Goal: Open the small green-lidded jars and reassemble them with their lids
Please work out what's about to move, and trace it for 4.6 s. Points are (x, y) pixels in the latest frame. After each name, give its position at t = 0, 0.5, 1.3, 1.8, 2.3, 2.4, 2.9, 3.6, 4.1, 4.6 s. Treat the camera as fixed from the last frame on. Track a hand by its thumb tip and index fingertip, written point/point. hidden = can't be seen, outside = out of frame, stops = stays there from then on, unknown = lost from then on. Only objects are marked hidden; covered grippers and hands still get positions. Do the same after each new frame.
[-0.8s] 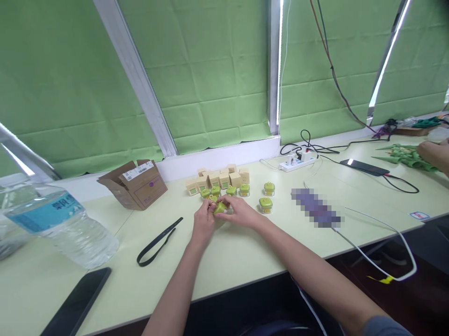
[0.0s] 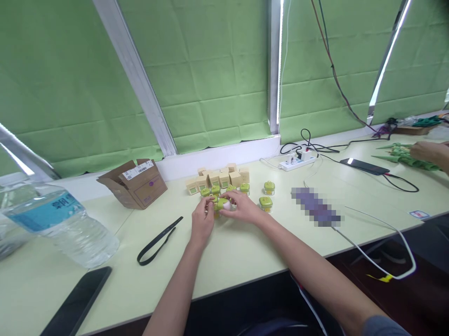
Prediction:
small white jar with green lid: (224, 204) (223, 205) (210, 207) (203, 209) (203, 209) (206, 211) (208, 214) (218, 220) hidden hidden
small clear glass jar: hidden hidden (214, 214) (217, 216) (224, 205) (225, 202) (225, 201) (225, 209) (226, 207) (226, 205)
green jar lid: hidden hidden (213, 210) (217, 212) (223, 201) (223, 198) (222, 199) (222, 207) stops
left hand: (212, 203)/(215, 200) (221, 205)/(221, 199) unknown
right hand: (221, 213)/(220, 199) (221, 214)/(217, 200) (215, 220)/(211, 207) (218, 222)/(214, 210) (222, 208)/(221, 197) (224, 205)/(223, 195) (224, 206)/(221, 192) (224, 211)/(217, 196) (222, 207)/(217, 200) (220, 208)/(217, 201)

